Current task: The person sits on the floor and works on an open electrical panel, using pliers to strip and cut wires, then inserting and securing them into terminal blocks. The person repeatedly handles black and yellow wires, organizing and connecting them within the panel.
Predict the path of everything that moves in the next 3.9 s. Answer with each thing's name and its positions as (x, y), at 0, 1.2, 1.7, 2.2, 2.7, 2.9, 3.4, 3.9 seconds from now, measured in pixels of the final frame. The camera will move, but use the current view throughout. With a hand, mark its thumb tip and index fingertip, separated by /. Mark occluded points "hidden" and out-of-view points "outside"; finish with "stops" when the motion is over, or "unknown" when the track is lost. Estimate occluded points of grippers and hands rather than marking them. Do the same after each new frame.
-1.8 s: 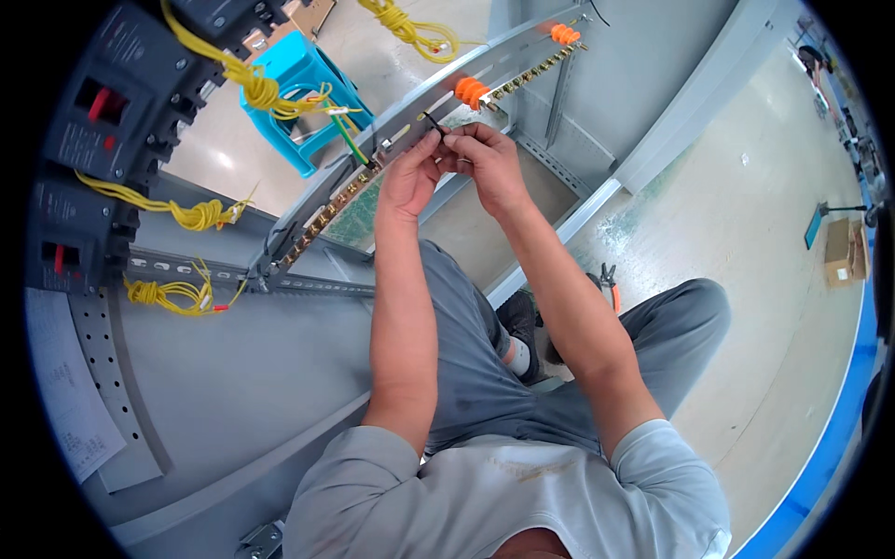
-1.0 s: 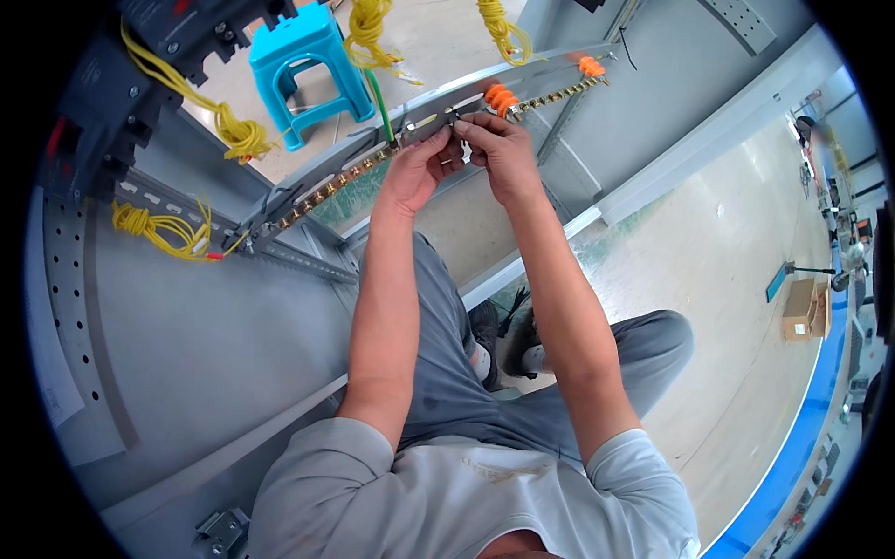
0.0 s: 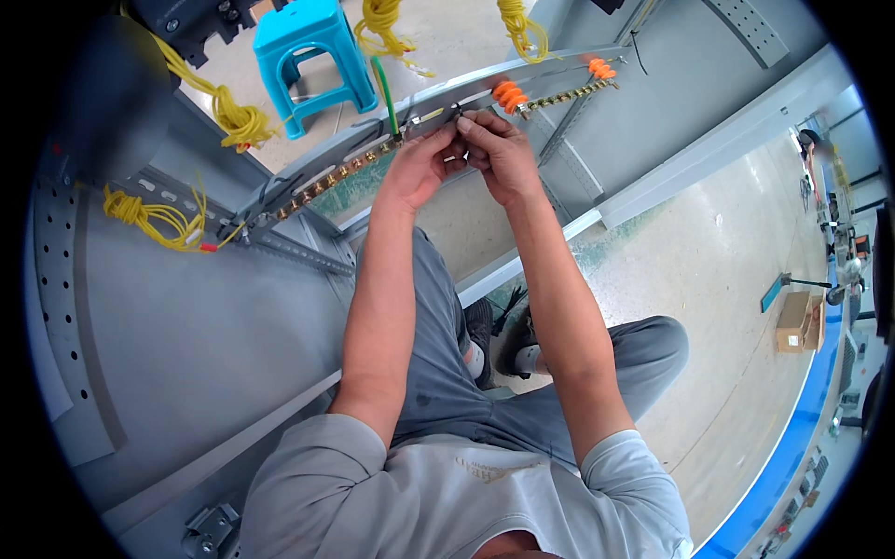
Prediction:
black cable tie: (457, 116) (457, 119) (459, 122) (467, 132) stops
left hand: (449, 126)/(461, 125) (450, 156)/(461, 150) (446, 159)/(455, 154) (490, 125)/(488, 106) (536, 92)/(535, 66) (530, 91)/(527, 66) (524, 88)/(527, 66) (535, 96)/(536, 80)
right hand: (465, 122)/(459, 119) (456, 132)/(457, 131) (452, 137)/(452, 140) (515, 247)/(516, 261) (499, 306)/(503, 309) (497, 309)/(505, 310) (503, 307)/(504, 308) (505, 306)/(507, 306)

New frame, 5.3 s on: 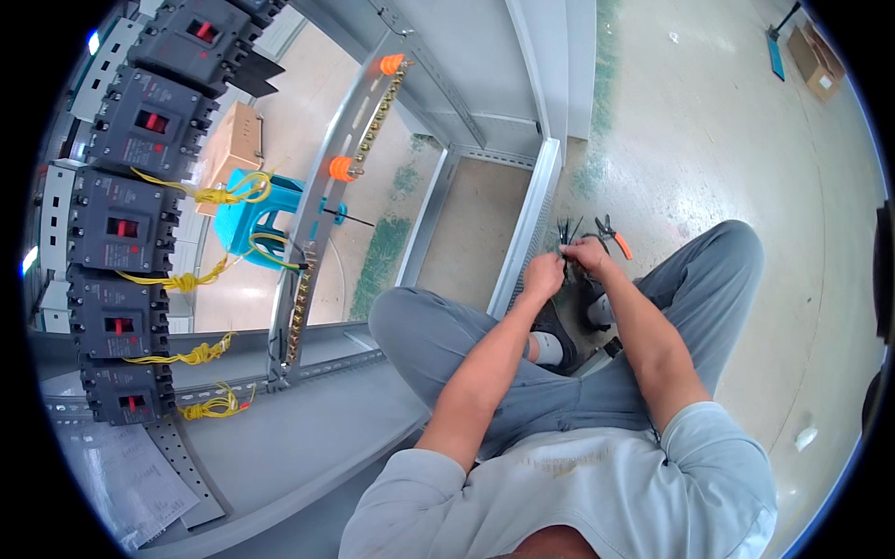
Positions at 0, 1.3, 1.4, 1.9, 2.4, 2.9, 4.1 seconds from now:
bundle of black cable ties: (566, 245) (541, 224) stops
black cable tie: hidden (404, 121) (401, 122) (385, 114) (375, 119) (373, 114) (381, 110)
left hand: (560, 262)/(557, 266) (358, 153)/(370, 137) (346, 156)/(357, 140) (344, 124)/(351, 113) (329, 120)/(340, 112) (320, 127)/(331, 118) (372, 129)/(383, 118)
right hand: (559, 247)/(569, 255) (443, 133)/(450, 138) (434, 132)/(442, 137) (414, 118)/(420, 120) (401, 119)/(399, 121) stops

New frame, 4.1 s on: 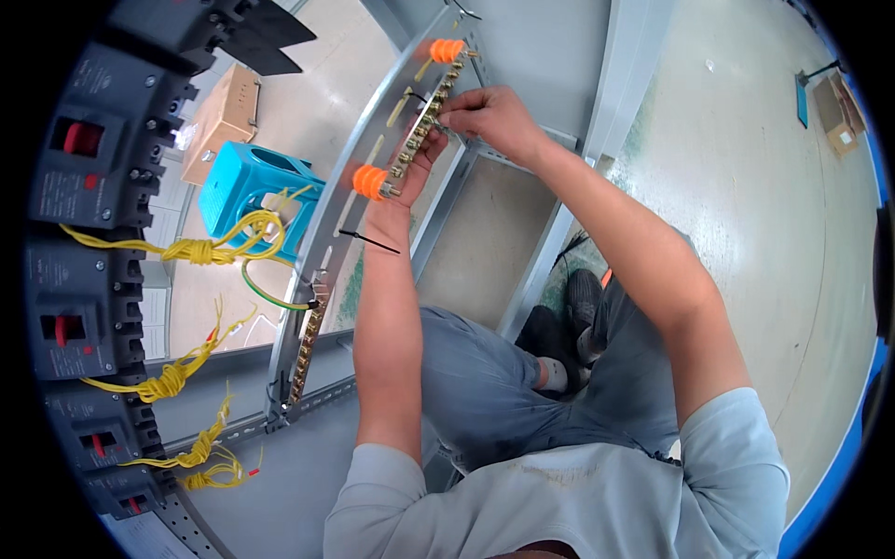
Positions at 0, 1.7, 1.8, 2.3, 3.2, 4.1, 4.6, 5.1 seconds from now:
orange-handled wire stripper pliers: (607, 277) (607, 277) (607, 277) (607, 277) (607, 277) (607, 277) (607, 277) (621, 264)
black cable tie: (421, 99) (423, 101) (420, 102) (417, 106) (417, 108) (416, 125) stops
left hand: (407, 122)/(422, 109) (411, 122)/(422, 111) (413, 123)/(423, 111) (427, 124)/(434, 111) (430, 128)/(432, 128) (440, 154)/(447, 168) (556, 250)/(539, 240) (576, 268)/(571, 256)
right hand: (446, 117)/(444, 115) (440, 111)/(437, 110) (441, 118)/(440, 116) (441, 120)/(441, 126) (436, 123)/(437, 118) (445, 151)/(446, 145) (644, 250)/(651, 248) (621, 274)/(622, 273)

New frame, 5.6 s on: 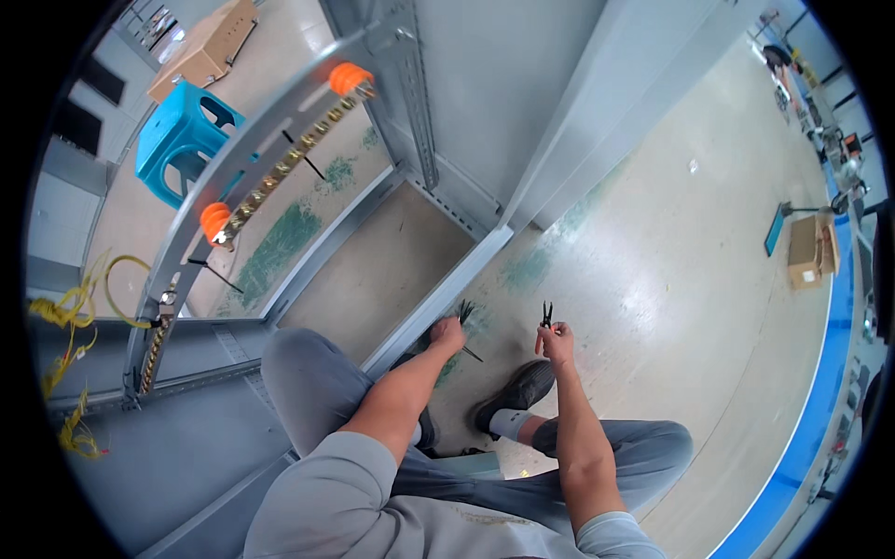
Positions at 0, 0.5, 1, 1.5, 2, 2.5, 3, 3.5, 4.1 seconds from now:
orange-handled wire stripper pliers: (545, 326) (471, 332) (400, 439) (363, 438) (307, 459) (213, 460) (221, 289) (238, 248) (242, 282)
bundle of black cable ties: (460, 319) (469, 282) (410, 366) (401, 374) (343, 325) (337, 327) (250, 302) stops
left hand: (460, 331)/(454, 324) (481, 288)/(483, 282) (424, 383)/(436, 364) (418, 388)/(428, 371) (361, 332)/(371, 321) (352, 334)/(364, 331) (243, 271)/(256, 272) stops
right hand: (540, 326)/(549, 330) (489, 309)/(493, 271) (447, 360)/(454, 326) (424, 365)/(435, 317) (452, 353)/(442, 329) (364, 374)/(348, 325) (303, 265)/(311, 242) (295, 228)/(268, 211) (301, 278)/(331, 249)

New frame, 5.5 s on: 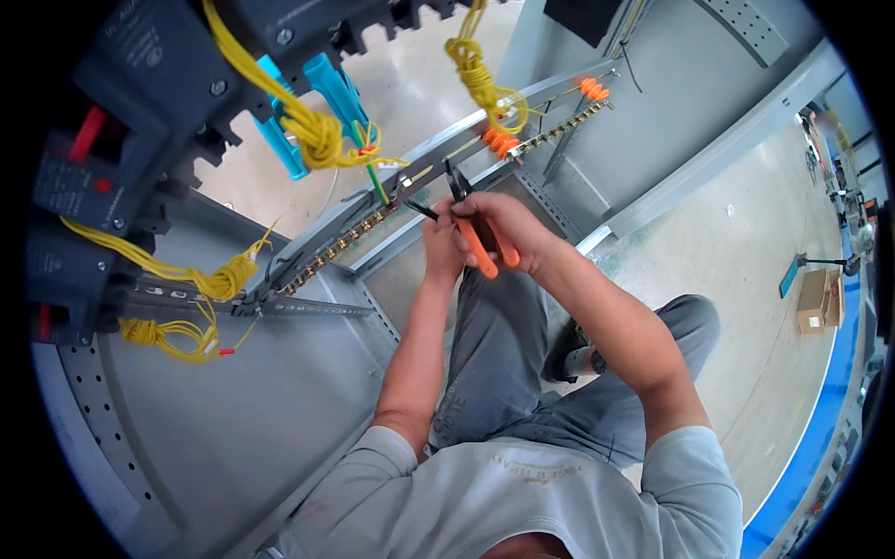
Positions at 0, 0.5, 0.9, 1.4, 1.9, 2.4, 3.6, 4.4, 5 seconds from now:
orange-handled wire stripper pliers: (470, 214) (532, 238) (558, 188) (535, 133) (532, 133) (535, 130) (615, 81) (622, 60) (778, 39)
bundle of black cable ties: (434, 215) (484, 215) (457, 225) (404, 75) (401, 77) (386, 72) (410, 73) (432, 72) (436, 76)
left hand: (456, 211)/(458, 197) (508, 216)/(509, 222) (479, 211)/(476, 210) (431, 73)/(429, 86) (428, 81)/(417, 91) (410, 80)/(401, 89) (424, 80)/(404, 86) (437, 81)/(422, 88) (443, 86)/(425, 93)
right hand: (460, 206)/(443, 222) (523, 238)/(504, 255) (566, 196)/(535, 193) (542, 139)/(517, 145) (530, 138)/(519, 142) (535, 138)/(520, 141) (614, 91)/(602, 91) (616, 65)/(614, 73) (802, 57)/(753, 45)

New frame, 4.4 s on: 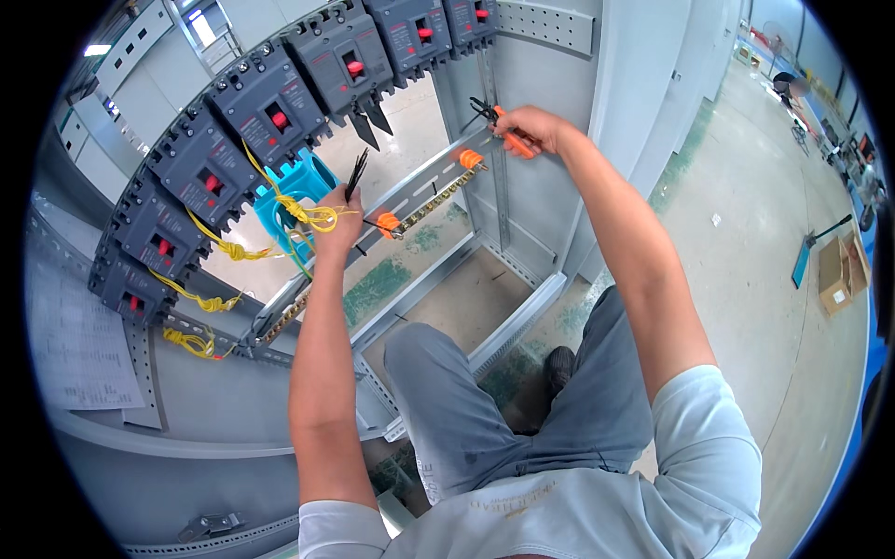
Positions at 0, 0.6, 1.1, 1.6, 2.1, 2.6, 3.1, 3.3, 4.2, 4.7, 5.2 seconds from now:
orange-handled wire stripper pliers: (501, 122) (530, 31) outside outside outside outside outside outside (590, 255) (588, 324) (612, 323)
bundle of black cable ties: (352, 182) (357, 184) (361, 181) (362, 182) (364, 181) (363, 181) (373, 180) (381, 163) (519, 267) (528, 314) (568, 342)
left hand: (355, 188)/(350, 195) (361, 191)/(354, 198) (362, 193)/(357, 196) (363, 194)/(357, 199) (363, 194)/(358, 199) (364, 194)/(358, 200) (385, 210)/(369, 205) (381, 186)/(377, 186) (531, 270)/(526, 278) (554, 316)/(554, 318) (578, 367)/(573, 356)
right hand: (494, 129)/(500, 135) (544, 28)/(525, 55) outside outside outside outside outside outside (573, 289)/(566, 268) (578, 357)/(566, 339) (607, 359)/(592, 335)

